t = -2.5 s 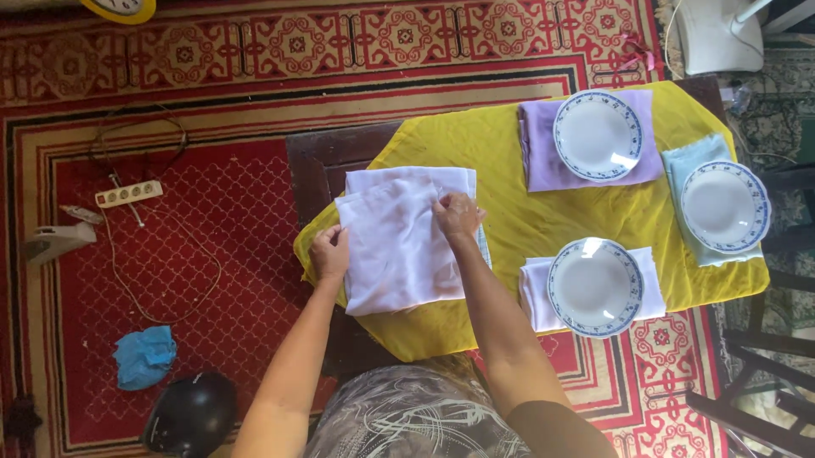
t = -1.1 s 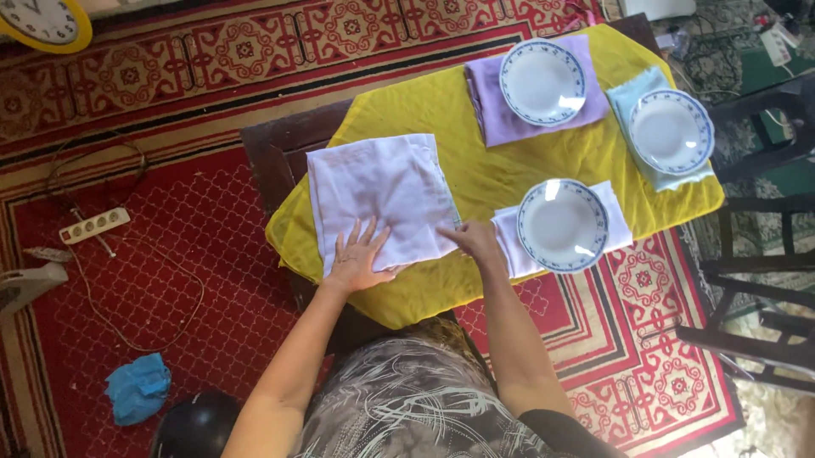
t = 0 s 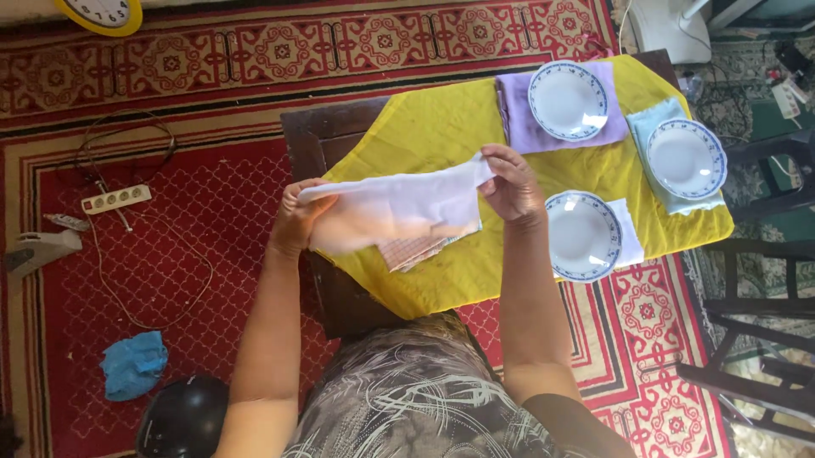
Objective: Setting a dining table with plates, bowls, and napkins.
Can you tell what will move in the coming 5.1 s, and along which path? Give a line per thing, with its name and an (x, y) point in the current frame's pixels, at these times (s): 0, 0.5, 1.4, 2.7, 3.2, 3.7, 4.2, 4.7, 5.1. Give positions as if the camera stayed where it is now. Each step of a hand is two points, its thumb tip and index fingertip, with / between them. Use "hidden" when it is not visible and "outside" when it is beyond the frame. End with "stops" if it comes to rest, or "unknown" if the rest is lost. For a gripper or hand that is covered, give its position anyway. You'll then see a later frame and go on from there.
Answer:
pale lilac cloth placemat: (395, 207) (384, 219) (364, 207) (376, 225) (370, 224) (374, 215) (386, 218) (388, 218) (382, 200)
blue plaid napkin: hidden (457, 194) (480, 173) (508, 173) stops
pink checked napkin: (414, 249) (414, 249) (414, 249) (481, 190) (479, 180) stops
left hand: (333, 195)/(336, 193) (332, 215)/(303, 199) (374, 225)/(378, 227) (397, 255)/(393, 243) (333, 242)/(311, 228) (339, 205)/(323, 182) (358, 199)/(343, 177) (357, 192)/(344, 181) (336, 177)/(338, 172)
right hand: (492, 163)/(485, 151) (464, 200)/(477, 192) (493, 177)/(497, 163) (504, 192)/(511, 188) (412, 209)/(432, 195) (452, 217)/(450, 235) (407, 245)/(423, 248) (406, 242)/(411, 232) (427, 214)/(430, 204)

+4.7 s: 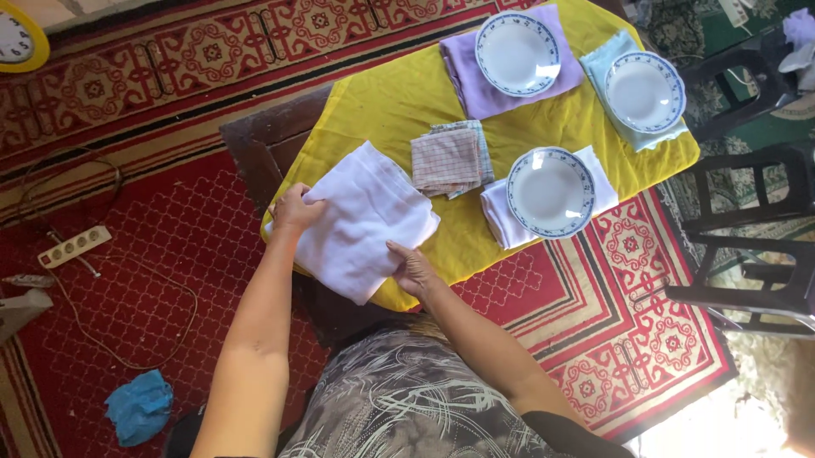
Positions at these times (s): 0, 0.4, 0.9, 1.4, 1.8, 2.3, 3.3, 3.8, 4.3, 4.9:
pale lilac cloth placemat: (364, 221) (354, 207) (350, 211) (360, 209) (368, 220) (378, 232) (380, 244) (352, 199) (361, 236) (355, 229)
left hand: (326, 201)/(310, 192) (299, 194)/(300, 188) (287, 223)/(287, 198) (315, 262)/(318, 249) (322, 247)/(323, 243) (332, 272)/(334, 263) (341, 280)/(337, 276) (298, 220)/(300, 210) (321, 286)/(329, 281) (329, 287)/(324, 273)
right hand: (388, 244)/(391, 230) (403, 212)/(403, 199) (407, 175)/(399, 156) (409, 193)/(402, 190) (409, 190)/(404, 190) (426, 206)/(423, 205) (427, 229)/(426, 225) (399, 178)/(394, 173) (440, 235)/(426, 228) (399, 241)/(409, 217)

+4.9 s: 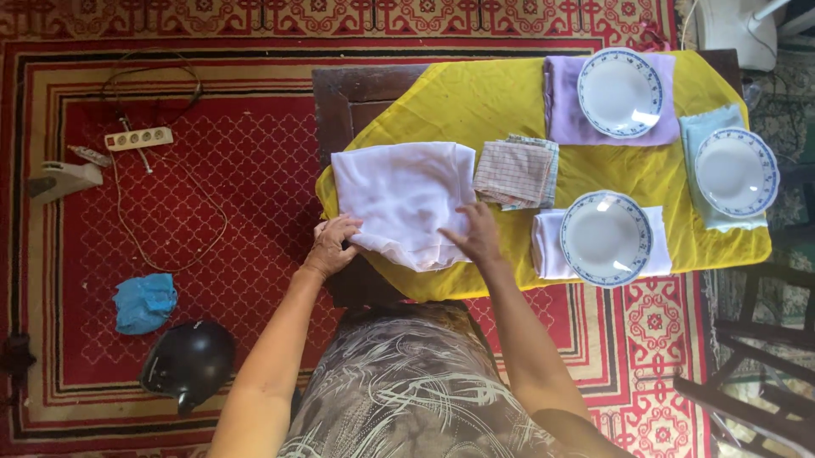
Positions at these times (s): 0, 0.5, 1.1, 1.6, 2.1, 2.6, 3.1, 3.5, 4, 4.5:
pale lilac cloth placemat: (405, 204) (402, 189) (399, 191) (401, 196) (398, 193) (421, 173) (419, 181) (399, 189) (384, 190) (388, 191)
left hand: (360, 248)/(361, 234) (355, 234)/(356, 219) (343, 209)/(344, 207) (348, 221)/(331, 202) (354, 235)/(356, 221) (357, 198)/(357, 188) (370, 230)/(378, 224) (378, 244)/(381, 246) (362, 226)/(331, 211) (383, 224)/(361, 194)
right hand: (442, 230)/(459, 211) (460, 237)/(452, 223) (470, 184)/(463, 171) (464, 198)/(481, 180) (457, 219)/(457, 209) (485, 147)/(482, 138) (417, 102)/(418, 83) (425, 143)/(435, 132) (412, 201)/(427, 172) (401, 208)/(413, 179)

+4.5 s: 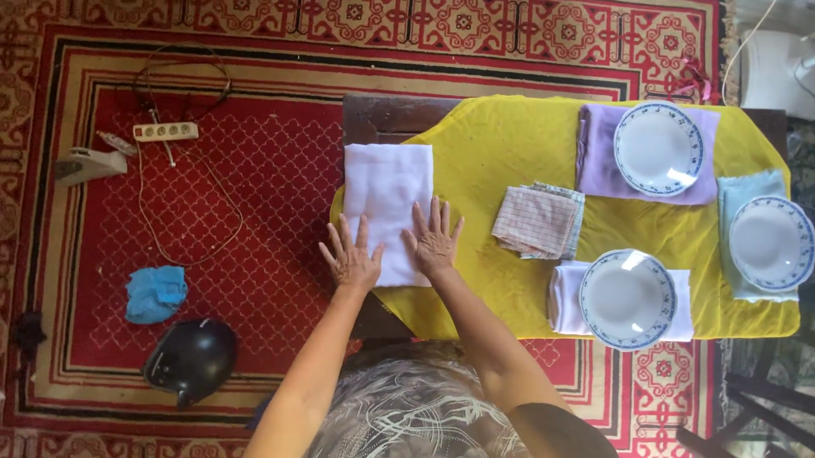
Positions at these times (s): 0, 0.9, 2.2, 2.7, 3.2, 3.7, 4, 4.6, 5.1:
white plate with blue rim: (627, 299) (627, 299) (644, 292) (587, 253) (490, 231) (441, 232) (438, 232) (480, 237) (480, 237)
white folded cloth placemat: (621, 302) (621, 302) (621, 302) (621, 302) (621, 302) (621, 302) (621, 302) (605, 276) (611, 292)
left hand: (382, 247)/(362, 216) (423, 222)/(408, 190) (582, 289)/(577, 278) (511, 250)/(508, 241) (427, 238)/(422, 232) (387, 246)/(382, 240) (387, 246)/(373, 233) (562, 268)/(569, 250) (577, 278)/(572, 270)
right hand: (402, 232)/(417, 203) (480, 235)/(503, 210) (650, 292)/(649, 288) (610, 254)/(607, 249) (517, 225)/(516, 219) (471, 226)/(470, 220) (481, 227)/(479, 218) (651, 263)/(662, 249) (661, 279)/(672, 275)

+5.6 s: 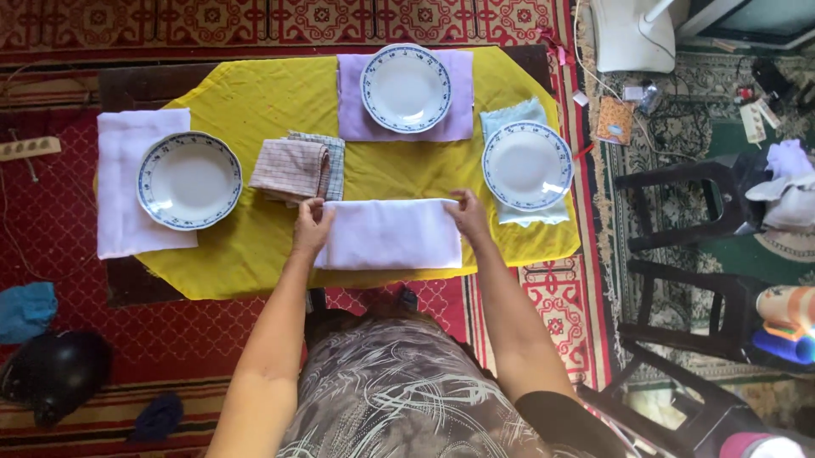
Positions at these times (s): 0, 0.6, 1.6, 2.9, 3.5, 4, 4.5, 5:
blue plaid napkin: (331, 159) (331, 159) (331, 159) (331, 159) (331, 159) (331, 159) (331, 159) (351, 164)
pink checked napkin: (289, 168) (289, 168) (289, 168) (289, 168) (289, 168) (289, 168) (289, 168) (309, 170)
white plate with blue rim: (189, 181) (189, 181) (189, 181) (243, 177) (388, 224) (393, 234) (403, 228) (403, 228)
left hand: (335, 211)/(322, 204) (357, 226)/(342, 199) (307, 223)/(297, 195) (226, 210)/(210, 191) (356, 244)/(348, 222) (361, 252)/(349, 234) (304, 209)/(286, 199) (303, 191)/(285, 181)
right hand: (441, 206)/(448, 198) (435, 215)/(454, 194) (388, 196)/(407, 179) (302, 201)/(307, 184) (423, 250)/(430, 238) (430, 251)/(441, 239) (394, 202)/(409, 191) (340, 176)/(368, 169)

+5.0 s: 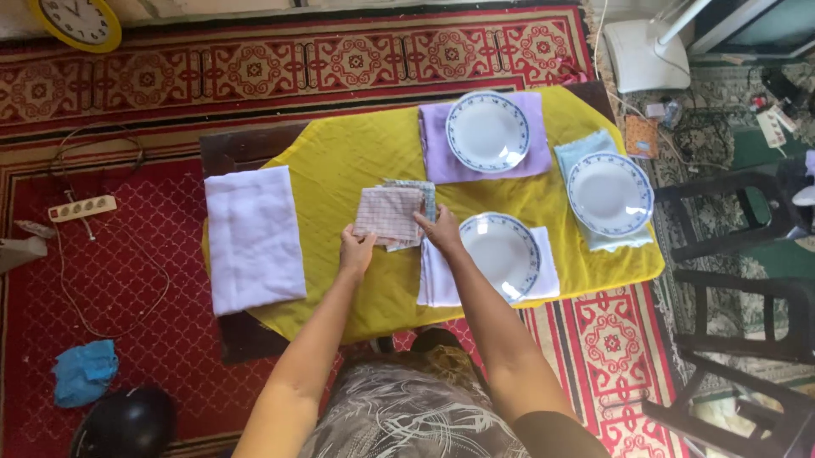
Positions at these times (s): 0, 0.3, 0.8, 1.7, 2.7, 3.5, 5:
blue plaid napkin: (423, 204) (417, 203) (365, 193) (369, 188) stops
pink checked napkin: (388, 215) (385, 215) (329, 205) stops
white plate with blue rim: (497, 257) (497, 257) (497, 257) (486, 258) (470, 273) (428, 289) (427, 293)
white folded cloth placemat: (489, 267) (489, 267) (489, 267) (481, 267) (470, 284) (428, 300) (433, 305)
left hand: (373, 233)/(351, 225) (374, 234)/(366, 235) (320, 229)/(310, 224) (437, 267)/(408, 254) (429, 290)/(417, 281) (382, 305)/(373, 298) (393, 310)/(383, 307)
right hand: (412, 216)/(435, 206) (403, 217)/(409, 211) (368, 212)/(375, 199) (520, 260)/(547, 263) (497, 274)/(499, 260) (466, 284)/(470, 271) (464, 285)/(467, 280)

